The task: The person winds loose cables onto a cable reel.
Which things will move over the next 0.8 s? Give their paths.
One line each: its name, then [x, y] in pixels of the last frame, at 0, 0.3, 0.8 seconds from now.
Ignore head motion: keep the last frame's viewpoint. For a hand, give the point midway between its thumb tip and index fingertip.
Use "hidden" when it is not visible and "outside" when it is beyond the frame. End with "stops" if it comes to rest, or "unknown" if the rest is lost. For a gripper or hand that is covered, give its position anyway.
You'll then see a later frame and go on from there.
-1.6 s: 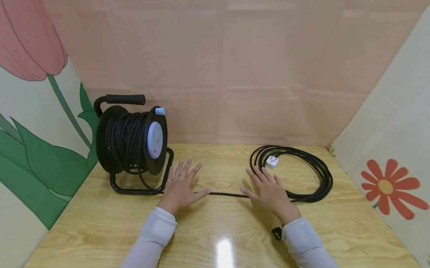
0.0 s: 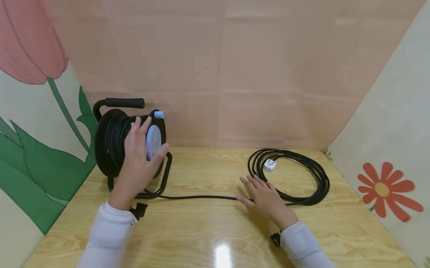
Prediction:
left hand: [170, 131] [140, 114] [123, 103]
right hand: [250, 188] [251, 194] [261, 187]

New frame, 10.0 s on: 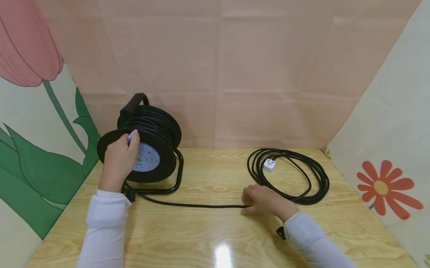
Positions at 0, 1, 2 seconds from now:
right hand: [255, 207] [269, 180] [294, 174]

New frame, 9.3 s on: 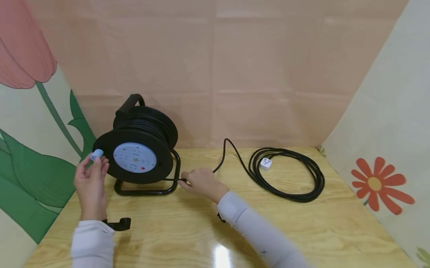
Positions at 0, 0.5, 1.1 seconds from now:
right hand: [194, 182] [216, 184] [244, 171]

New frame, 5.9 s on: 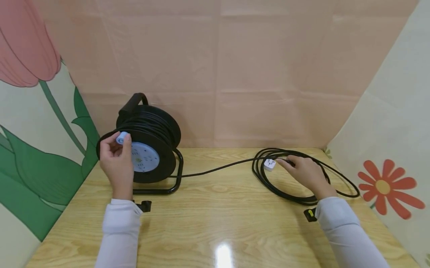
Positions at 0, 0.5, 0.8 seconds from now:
left hand: [135, 134] [142, 135] [147, 136]
right hand: [294, 166] [296, 172] [294, 175]

